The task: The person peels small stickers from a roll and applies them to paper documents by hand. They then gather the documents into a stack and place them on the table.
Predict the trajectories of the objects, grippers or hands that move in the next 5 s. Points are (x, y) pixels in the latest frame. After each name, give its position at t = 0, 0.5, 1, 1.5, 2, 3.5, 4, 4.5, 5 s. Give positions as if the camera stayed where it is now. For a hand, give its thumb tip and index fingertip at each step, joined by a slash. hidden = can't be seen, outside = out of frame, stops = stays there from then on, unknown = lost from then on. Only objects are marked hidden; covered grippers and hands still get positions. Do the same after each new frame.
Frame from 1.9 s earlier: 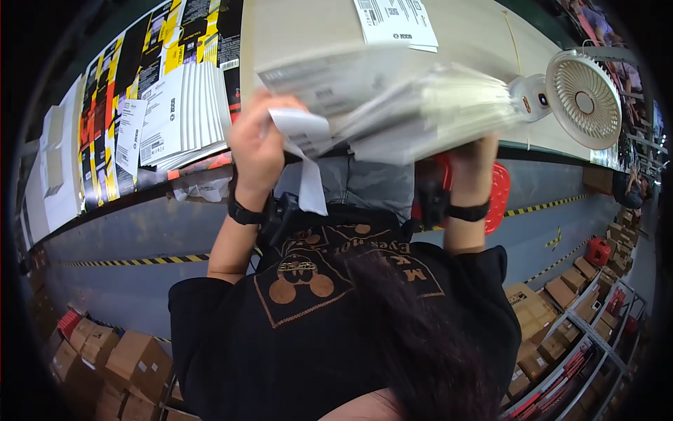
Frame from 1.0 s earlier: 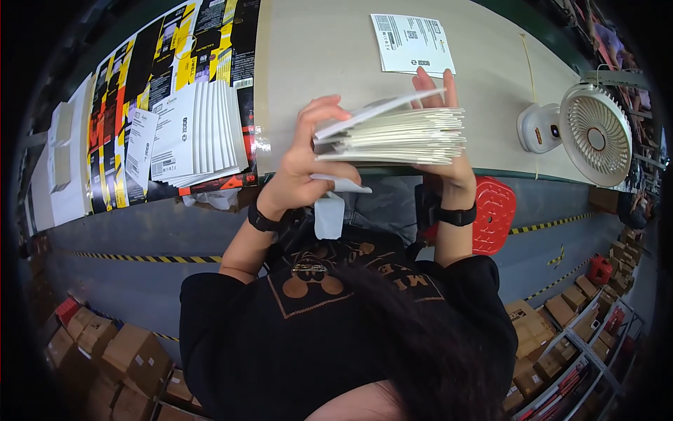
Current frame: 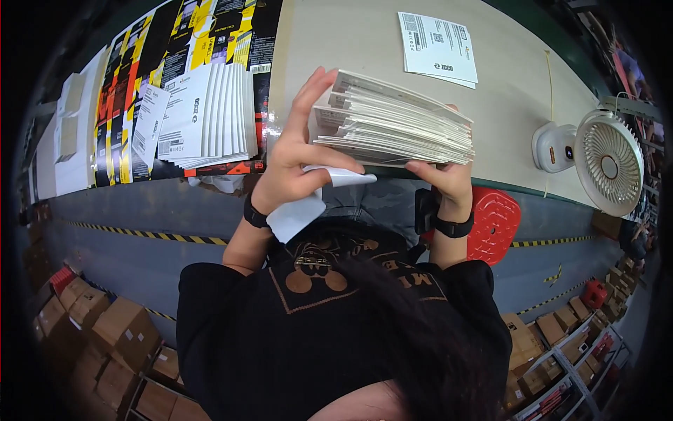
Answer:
thick stack of white printed cards: (394, 124) (398, 127) (405, 129) (400, 141) (384, 132) outside stops
thin stack of white printed cards: (437, 48) (437, 48) (437, 48) (437, 48) (437, 48) (443, 46) outside outside outside
batch of white printed cards: (198, 116) (198, 116) (198, 116) (198, 116) (198, 116) (198, 116) (198, 116) (198, 116) (206, 98)
strip of QR code stickers: (310, 198) (332, 224) (297, 252) (317, 228) (325, 214) (403, 91) (324, 210) (135, 167) (201, 162)
left hand: (331, 171)/(362, 167) (357, 191)/(383, 188) (347, 186)/(358, 179) (352, 189)/(371, 186) (349, 171)/(372, 167) (419, 55)/(430, 53) (364, 134)/(389, 125) (123, 155)/(131, 146) (185, 134)/(193, 121)
right hand: (402, 170)/(437, 102) (398, 186)/(437, 107) (394, 175)/(433, 111) (387, 167)/(430, 107) (374, 152)/(415, 115) (464, 39)/(473, 53) outside outside (261, 49)/(257, 79)

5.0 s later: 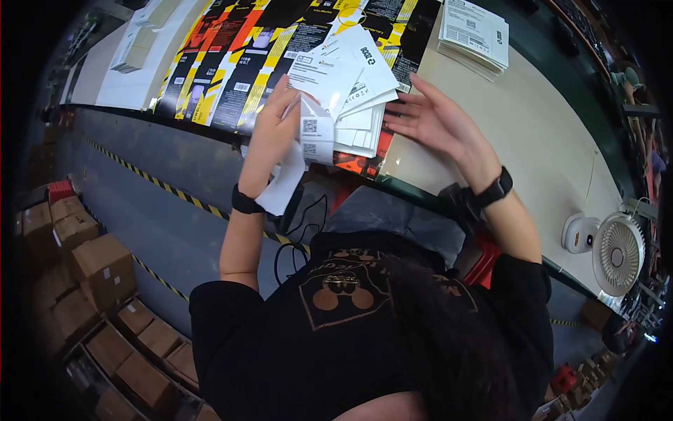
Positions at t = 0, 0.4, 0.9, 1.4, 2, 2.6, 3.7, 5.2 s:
batch of white printed cards: (345, 86) (339, 82) (381, 109) (383, 111) (392, 128) (435, 161) stops
strip of QR code stickers: (307, 142) (322, 150) (331, 168) (346, 180) (356, 187) (444, 233) (467, 241) (427, 275)
small QR code sticker: hidden hidden hidden hidden hidden hidden (507, 224) (521, 202)
left hand: (304, 107)/(315, 100) (310, 103)/(314, 87) (339, 138)/(352, 136) (351, 141)/(368, 139) (360, 143)/(365, 129) (465, 204)/(477, 199) (495, 234)/(487, 224) (487, 253)/(481, 250)
right hand: (413, 74)/(388, 94) (358, 67)/(356, 75) (386, 150)/(424, 78) (371, 142)/(418, 106) (416, 137)/(430, 116) (513, 207)/(525, 187) (515, 227)/(517, 221) (520, 194)/(532, 204)

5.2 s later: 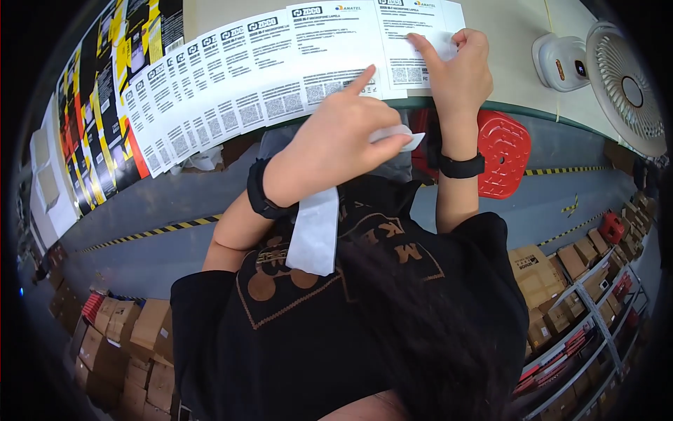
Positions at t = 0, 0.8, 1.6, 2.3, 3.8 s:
strip of QR code stickers: (319, 216) (298, 212) (295, 210) (295, 212) (267, 211)
small QR code sticker: (433, 44) (417, 40) hidden hidden hidden
small QR code sticker: hidden (346, 84) (348, 53) (347, 50) (328, 54)
left hand: (402, 141)/(392, 140) (358, 104)/(354, 71) (343, 132)/(328, 138) (346, 133)/(332, 136) (299, 91)/(261, 44)
right hand: (427, 34)/(458, 39) (369, 86)/(373, 69) (365, 47)/(367, 44) (362, 50)/(382, 44) (321, 97)/(346, 34)

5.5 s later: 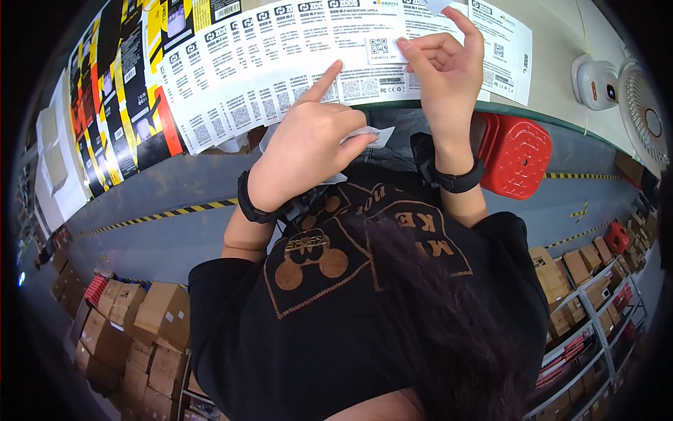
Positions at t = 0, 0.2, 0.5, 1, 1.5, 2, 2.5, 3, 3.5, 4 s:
strip of QR code stickers: (370, 137) (370, 138) (371, 137) (371, 137) (376, 137) (371, 140) (365, 145) (363, 144) (354, 156) (335, 117)
small QR code sticker: (439, 4) (433, 6) hidden hidden hidden (433, 3) (361, 47) (356, 46) hidden hidden
left hand: (370, 134)/(355, 133) (369, 135)/(354, 134) (370, 136)/(355, 134) (369, 134)/(352, 135) (369, 134)/(352, 136) (369, 139)/(352, 137) (361, 142)/(343, 143) (359, 145)/(342, 143) (348, 153)/(328, 154) (346, 118)/(336, 108)
right hand: (412, 47)/(450, 7) (403, 43)/(443, 5) (376, 52)/(447, 10) (385, 62)/(449, 5) (396, 39)/outside (416, 63)/(427, 22) (382, 45)/(384, 43) (360, 50)/(395, 49) (350, 74)/(345, 35) (392, 108)/(384, 85)

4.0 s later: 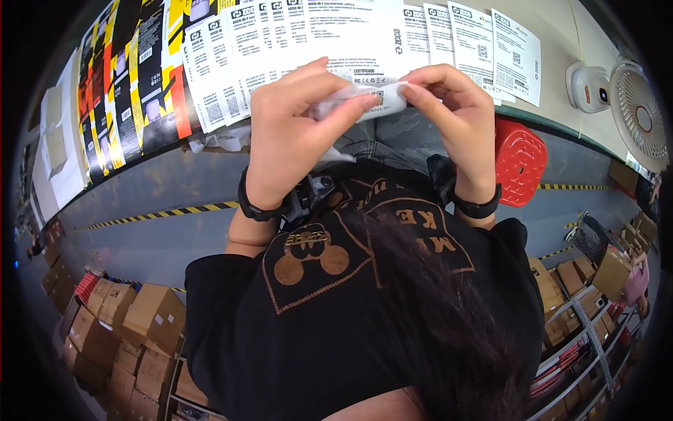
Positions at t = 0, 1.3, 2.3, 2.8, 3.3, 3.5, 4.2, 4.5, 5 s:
strip of QR code stickers: (352, 103) (373, 109) (349, 128) (345, 132) (335, 136) (335, 135) (334, 136) (333, 138) (322, 128)
small QR code sticker: (385, 98) (434, 10) hidden hidden hidden (365, 40) (344, 47) (342, 46) hidden
small QR code sticker: hidden (383, 73) (357, 41) (356, 43) hidden hidden hidden hidden hidden
left hand: (363, 105)/(354, 95) (377, 93)/(361, 90) (356, 122)/(339, 127) (350, 126)/(333, 131) (338, 129)/(320, 135) (339, 128)/(322, 133) (338, 131)/(321, 136) (335, 134)/(319, 139) (321, 121)/(310, 128)
right hand: (405, 99)/(398, 78) (405, 75)/(440, 22) (371, 38)/outside (373, 38)/outside (397, 67)/(393, 27) (386, 47)/(390, 29) (358, 41)/(365, 40) (356, 42)/(376, 25) (382, 61)/(379, 31)

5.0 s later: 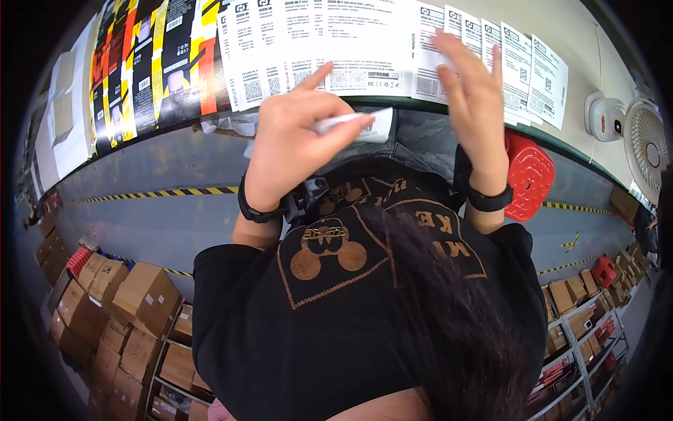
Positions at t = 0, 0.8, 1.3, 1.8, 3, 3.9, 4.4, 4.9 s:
strip of QR code stickers: (363, 124) (333, 93) (337, 76) (375, 100) (363, 125) (361, 130) stops
small QR code sticker: hidden (359, 81) (405, 7) (421, 7) hidden hidden (369, 40) (366, 42)
small QR code sticker: hidden hidden (373, 66) (367, 65) (375, 44) hidden hidden hidden
left hand: (363, 117)/(349, 122) (372, 68)/(357, 57) (361, 62)/(347, 38) (371, 78)/(356, 65) (368, 117)/(350, 116) unknown
right hand: (426, 67)/(426, 38) (391, 72)/(390, 56) (391, 85)/(413, 22) (401, 63)/outside (388, 50)/(420, 13) (419, 71)/(424, 31) (386, 38)/(389, 35) (376, 40)/(387, 37)

